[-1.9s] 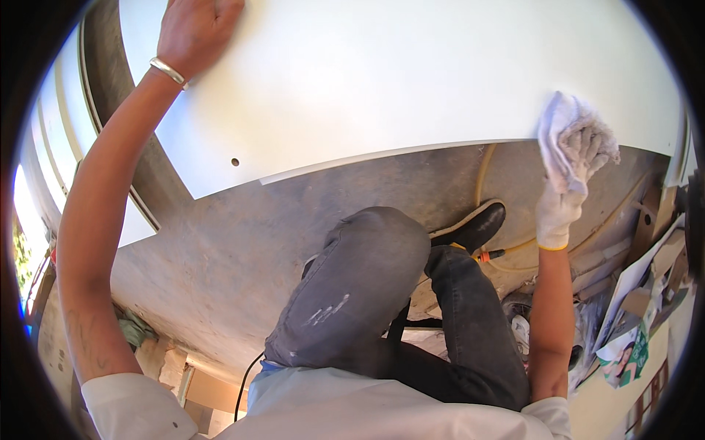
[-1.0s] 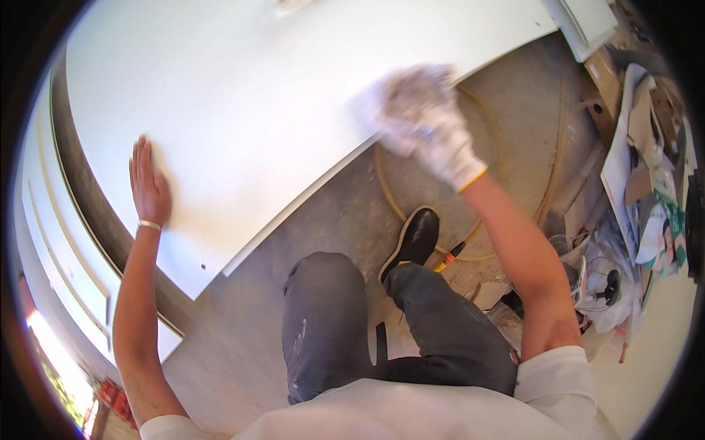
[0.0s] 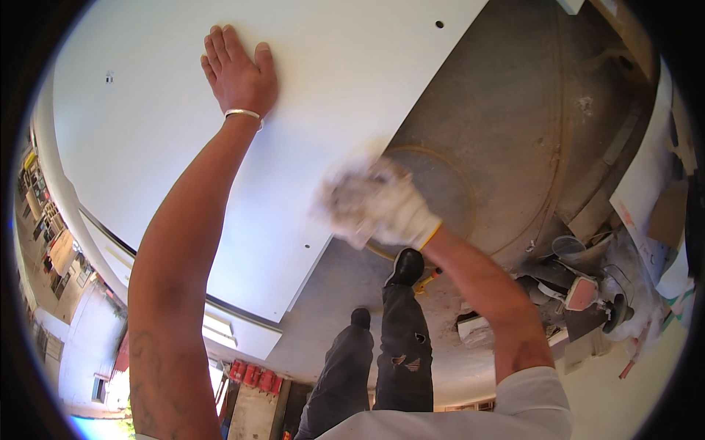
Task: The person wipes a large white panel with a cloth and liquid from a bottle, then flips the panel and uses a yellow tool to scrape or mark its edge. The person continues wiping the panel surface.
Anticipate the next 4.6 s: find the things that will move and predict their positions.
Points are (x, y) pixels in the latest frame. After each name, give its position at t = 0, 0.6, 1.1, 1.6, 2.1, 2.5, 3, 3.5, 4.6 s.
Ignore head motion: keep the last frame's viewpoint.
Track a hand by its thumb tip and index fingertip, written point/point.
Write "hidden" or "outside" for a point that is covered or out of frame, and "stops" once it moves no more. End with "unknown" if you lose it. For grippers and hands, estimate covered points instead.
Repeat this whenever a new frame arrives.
white cloth rag: (355, 200) (419, 102) (377, 163) (483, 5) (456, 51) outside outside outside outside
left hand: (265, 41)/(226, 23) (266, 47)/(227, 26) (265, 57)/(227, 33) (272, 72)/(233, 43) (274, 75)/(234, 44) (288, 82)/(241, 47) (290, 71)/(248, 43) (247, 50)/(224, 29) (156, 20)/(137, 25)
right hand: (358, 220)/(332, 210) (415, 126)/(406, 100) (373, 183)/(361, 157) (452, 55)/(458, 19) (452, 72)/(456, 33) outside outside outside outside

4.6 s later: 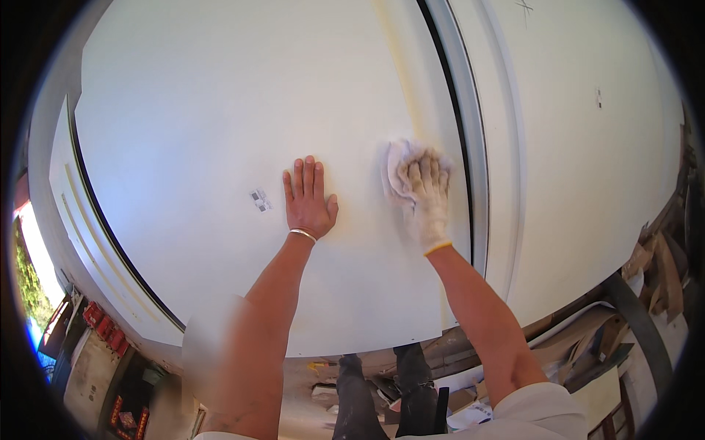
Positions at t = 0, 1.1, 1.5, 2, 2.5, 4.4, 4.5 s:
white cloth rag: (411, 173) (386, 57) outside outside outside (373, 38) (379, 50)
left hand: (333, 193)/(317, 160) (295, 73)/(278, 49) (298, 87)/(280, 60) (303, 92)/(285, 61) unknown
right hand: (406, 188)/(409, 152) (384, 80)/(382, 47) (347, 5)/outside outside outside (371, 77)/(376, 45) (375, 86)/(380, 53)

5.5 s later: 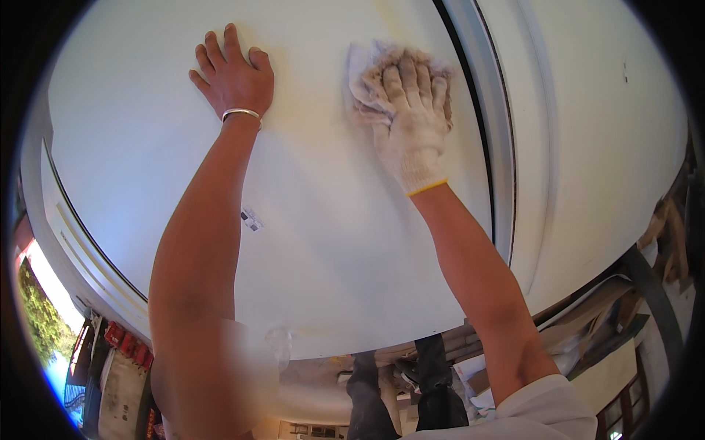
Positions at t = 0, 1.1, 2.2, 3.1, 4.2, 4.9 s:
white cloth rag: (394, 84) (429, 182) (434, 220) (452, 299) (440, 252) (448, 310)
left hand: (252, 50)/(229, 26) (254, 57)/(230, 30) (248, 50)/(226, 26) (356, 225)/(327, 204) (348, 212)/(319, 191) (337, 197)/(306, 175)
right hand: (382, 116)/(390, 70) (412, 200)/(426, 169) (419, 236)/(433, 208) (438, 301)/(450, 281) (418, 269)/(437, 250) (434, 315)/(443, 307)

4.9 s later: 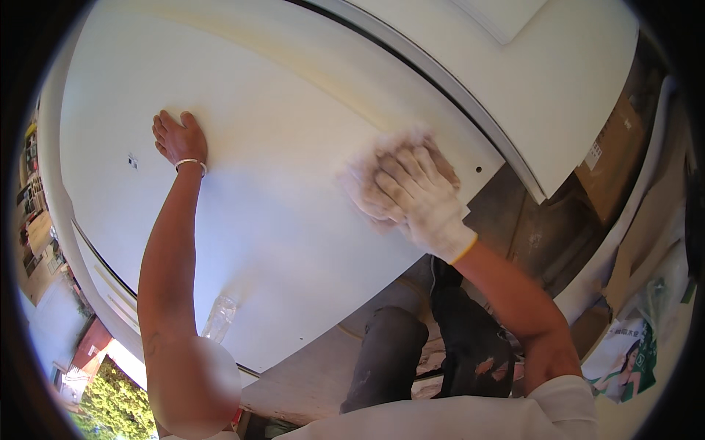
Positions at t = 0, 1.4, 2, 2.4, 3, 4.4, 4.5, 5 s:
white cloth rag: (397, 178) (399, 272) (409, 258) (443, 219) (410, 265) (350, 314) (362, 309) (453, 263)
clear plastic bottle with yellow cap: (220, 318) (220, 318) (220, 318) (220, 318) (220, 318) (216, 314) (221, 312) (257, 294)
left hand: (183, 111)/(161, 110) (181, 106)/(162, 106) (198, 118)/(176, 112) (232, 143)/(205, 128) (263, 312)/(252, 305) (217, 306)/(206, 300) (220, 301)/(207, 294) (275, 283)/(252, 270)
right hand: (383, 201)/(368, 168) (406, 286)/(391, 264) (406, 288)/(389, 269) (430, 244)/(423, 226) (416, 274)/(403, 256) (374, 324)/(353, 323) (389, 319)/(371, 318) (487, 265)/(470, 240)

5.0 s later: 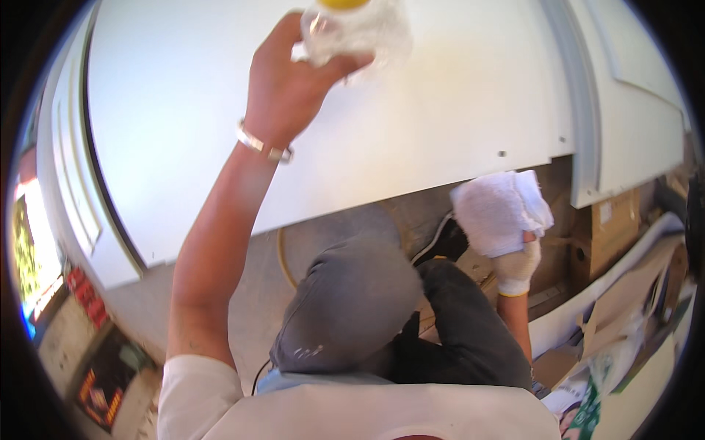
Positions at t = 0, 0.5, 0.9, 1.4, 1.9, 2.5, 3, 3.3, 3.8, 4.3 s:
white cloth rag: (501, 211) (560, 236) (652, 252) (629, 283) (551, 276) (528, 253) stops
clear plastic bottle with yellow cap: (352, 31) (600, 162) (641, 160) (600, 237) (513, 236) (517, 228) hidden hidden hidden hidden
large white panel: (342, 110) (342, 110) (342, 110) (342, 110) (342, 110) (342, 110) (342, 110) (342, 110) (164, 95) (126, 92)
left hand: (359, 60)/(336, 32) (576, 162)/(578, 130) (631, 168)/(631, 142) (582, 236)/(593, 216) (496, 235)/(508, 222) (462, 201)/(465, 187) (299, 199)/(285, 163) (223, 237)/(215, 220) (159, 217)/(170, 221) (132, 251)/(139, 252)
right hand: (532, 229)/(517, 202) (572, 268)/(572, 235) (643, 277)/(649, 258) (623, 310)/(628, 288) (535, 278)/(547, 274) (530, 256)/(563, 245) (495, 154)/(514, 124) (441, 218)/(442, 200) (277, 217)/(290, 221) (288, 236)/(291, 227)

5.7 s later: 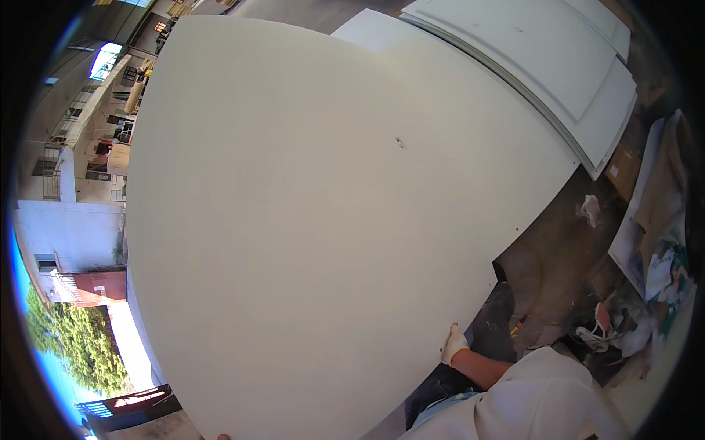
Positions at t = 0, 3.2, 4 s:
large white panel: (297, 220) (397, 281) (344, 407)
yellow air blow gun on hose: (514, 329) (522, 344) (535, 251)
right hand: (453, 323)/(436, 329) (528, 344)/(530, 336) (536, 268)/(539, 248)

